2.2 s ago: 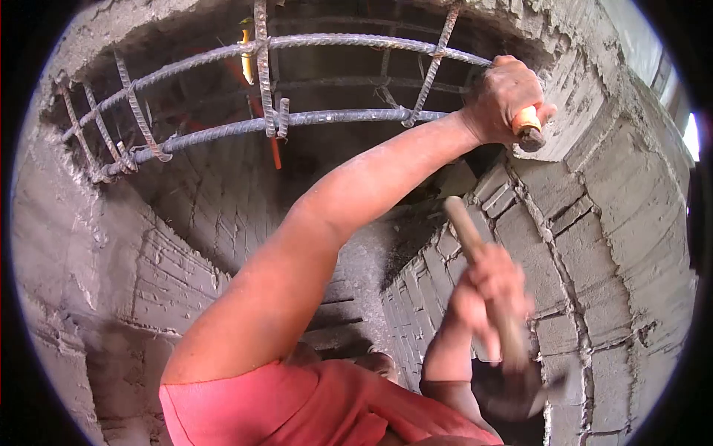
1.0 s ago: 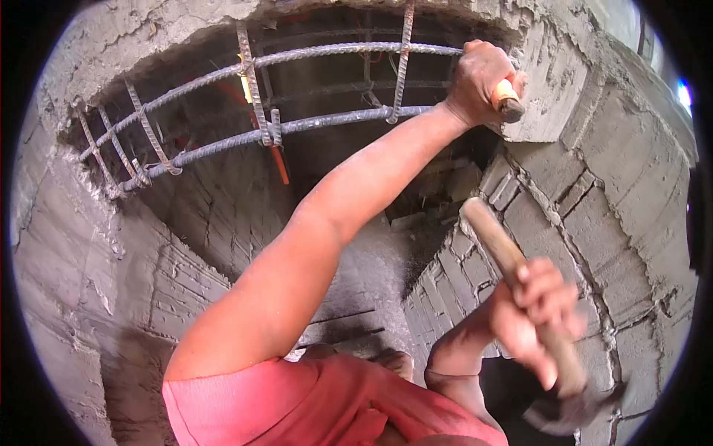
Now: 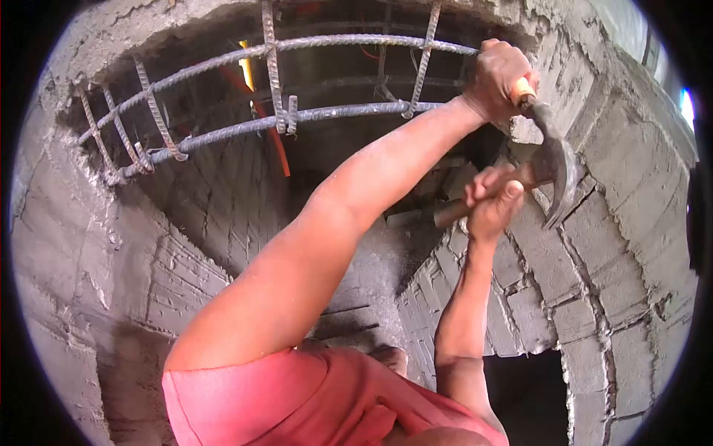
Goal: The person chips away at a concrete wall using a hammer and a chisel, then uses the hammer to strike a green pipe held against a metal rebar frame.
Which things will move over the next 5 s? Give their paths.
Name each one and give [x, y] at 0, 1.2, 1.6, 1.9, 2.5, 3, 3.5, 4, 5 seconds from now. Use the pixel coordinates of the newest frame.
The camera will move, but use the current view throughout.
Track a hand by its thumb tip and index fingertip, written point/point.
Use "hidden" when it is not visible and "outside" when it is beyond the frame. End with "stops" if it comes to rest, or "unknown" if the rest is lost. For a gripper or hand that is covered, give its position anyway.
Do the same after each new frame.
claw hammer with wooden handle: [519, 180] [511, 200] [603, 310] [571, 248] [600, 310] [600, 299] [565, 261] [555, 246] [586, 290]
steel chisel with orange handle: [519, 88] [526, 92] [531, 95] [528, 93] [532, 94] stops
right hand: [525, 187]/[487, 184] [546, 235]/[522, 220] [596, 349]/[591, 314] [592, 302]/[566, 237] [582, 380]/[595, 328] [581, 308]/[584, 281] [578, 310]/[571, 283] [591, 316]/[583, 310] [584, 330]/[577, 300]

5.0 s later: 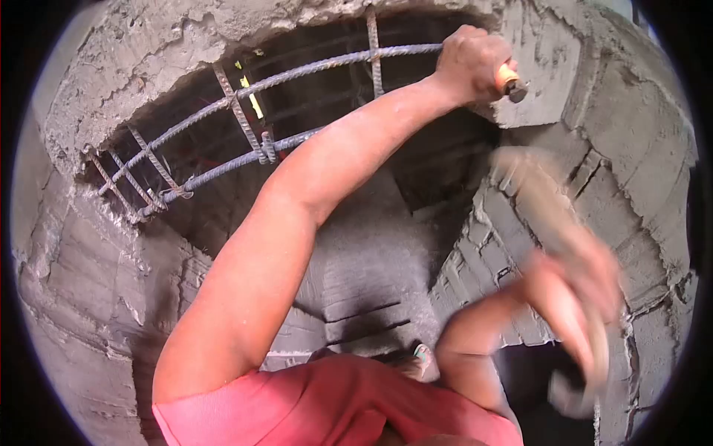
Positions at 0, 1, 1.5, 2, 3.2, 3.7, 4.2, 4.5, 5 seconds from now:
claw hammer with wooden handle: [582, 284] [638, 353] [636, 369] [633, 336] [521, 159] [523, 171] [570, 205] [544, 163] [583, 235]
right hand: [581, 328]/[569, 296] [604, 428]/[630, 401] unknown

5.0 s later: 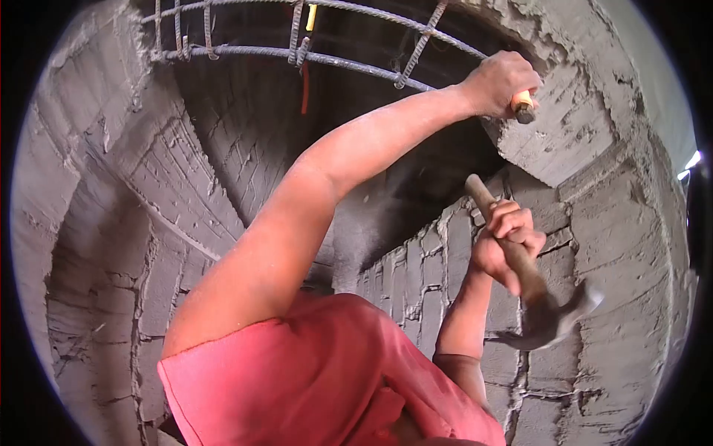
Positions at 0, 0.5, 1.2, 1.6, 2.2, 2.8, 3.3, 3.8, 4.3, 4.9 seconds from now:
claw hammer with wooden handle: [519, 262] [507, 184] [503, 178] [506, 180] [534, 230] [493, 205] [502, 226] [486, 231] [514, 286] [574, 300]
steel chisel with orange handle: [520, 100] [523, 99] [525, 100] [524, 99] [521, 96] [515, 84] [527, 95] [508, 92] [524, 104] [520, 80]
left hand: [539, 108]/[526, 88] [538, 110]/[525, 96] [526, 99]/[526, 91] [534, 100]/[530, 83] [522, 89]/[530, 74] [483, 51]/[526, 105] [513, 51]/[525, 87] [512, 71]/[523, 94] [530, 86]/[527, 119] [503, 43]/[521, 73]
right hand: [520, 262]/[505, 237] [502, 179]/[494, 179] [497, 165]/[485, 169] [518, 180]/[490, 171] [554, 266]/[541, 212] [535, 183]/[508, 177] [554, 213]/[529, 199] [555, 224]/[526, 197] [541, 298]/[533, 263] [608, 323]/[618, 271]

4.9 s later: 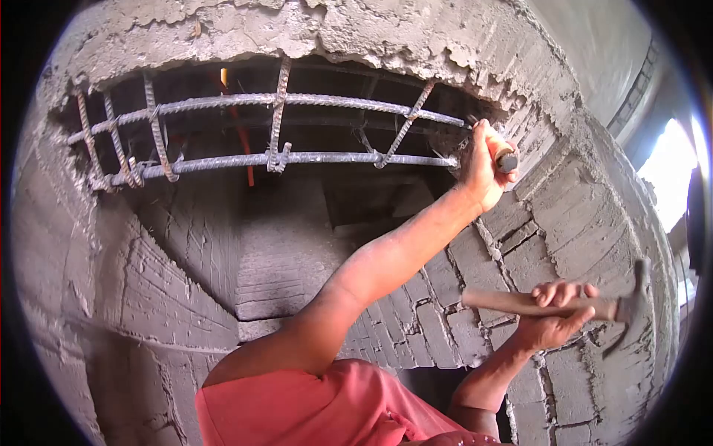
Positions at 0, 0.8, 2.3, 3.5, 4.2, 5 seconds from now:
claw hammer with wooden handle: [568, 307] [498, 277] [483, 280] [524, 326] [507, 272] [497, 287]
steel chisel with orange handle: [498, 148] [474, 149] [471, 131] [484, 128] [484, 147] [479, 143]
left hand: [479, 113]/[497, 140] [460, 109]/[472, 136] [455, 95]/[461, 122] [461, 95]/[477, 113] [468, 106]/[480, 132] [469, 104]/[469, 131]
right hand: [593, 312]/[592, 280] [482, 302]/[482, 257] [439, 275]/[459, 251] [506, 418]/[523, 305] [497, 268]/[484, 245] [480, 265]/[465, 261]

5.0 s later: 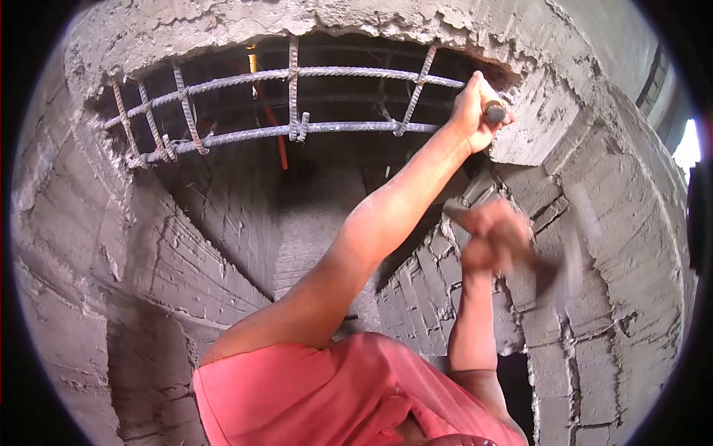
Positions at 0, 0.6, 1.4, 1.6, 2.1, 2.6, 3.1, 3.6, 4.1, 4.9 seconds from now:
claw hammer with wooden handle: [515, 245] [532, 214] [515, 281] [514, 280] [611, 308] [534, 202] [607, 166] [561, 194] [565, 223] [551, 205]
steel chisel with orange handle: [491, 105] [494, 110] [499, 129] [500, 130] [524, 106] [493, 82] [503, 73] [498, 70] [508, 86] [501, 90]
left hand: [477, 67]/[480, 93] [481, 67]/[490, 98] [481, 86]/[506, 120] [482, 90]/[502, 119] [483, 72]/[521, 88] [471, 57]/[490, 76] [471, 62]/[491, 59] [470, 57]/[486, 61] [471, 64]/[493, 71] [475, 71]/[489, 81]
right hand: [493, 218]/[481, 219] [546, 218]/[510, 206] [536, 294]/[506, 266] [535, 292]/[512, 264] [638, 388]/[650, 317] [545, 191]/[520, 186] [645, 161]/[613, 120] [572, 201]/[536, 176] [579, 257]/[566, 187] [559, 205]/[535, 190]

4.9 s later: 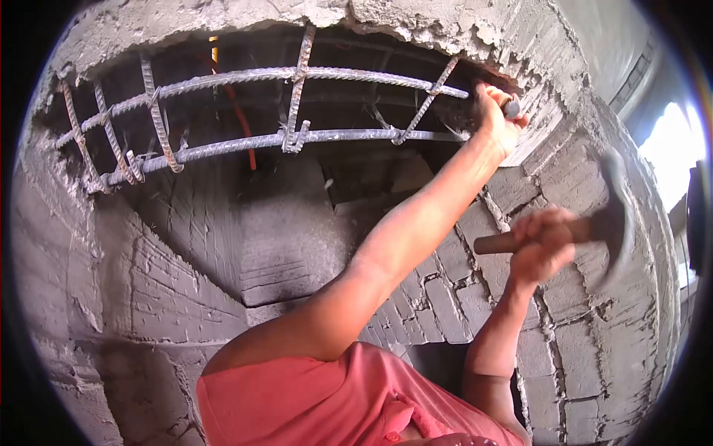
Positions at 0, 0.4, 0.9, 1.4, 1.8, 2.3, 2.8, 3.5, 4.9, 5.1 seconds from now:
claw hammer with wooden handle: [563, 233] [586, 265] [583, 281] [554, 212] [525, 195] [502, 257] [485, 289] [468, 309] [544, 210] [610, 287]
steel chisel with orange handle: [504, 103] [540, 126] [524, 114] [522, 113] [520, 110] [541, 113] [535, 123] [493, 102] [529, 110] [529, 113]
left hand: [478, 80]/[495, 93] [521, 93]/[546, 122] [507, 84]/[525, 111] [511, 84]/[529, 111] [513, 106]/[502, 91] [559, 80]/[553, 90] [555, 107]/[539, 99] [519, 105]/[504, 88] [542, 100]/[522, 104] [543, 99]/[522, 103]
right hand: [572, 236]/[547, 216] [614, 273]/[591, 246] [604, 294]/[587, 264] [556, 191]/[543, 193] [533, 173]/[513, 176] [506, 237]/[502, 243] [483, 278]/[480, 287] [466, 303]/[460, 301] [539, 207]/[518, 226] [638, 349]/[621, 287]

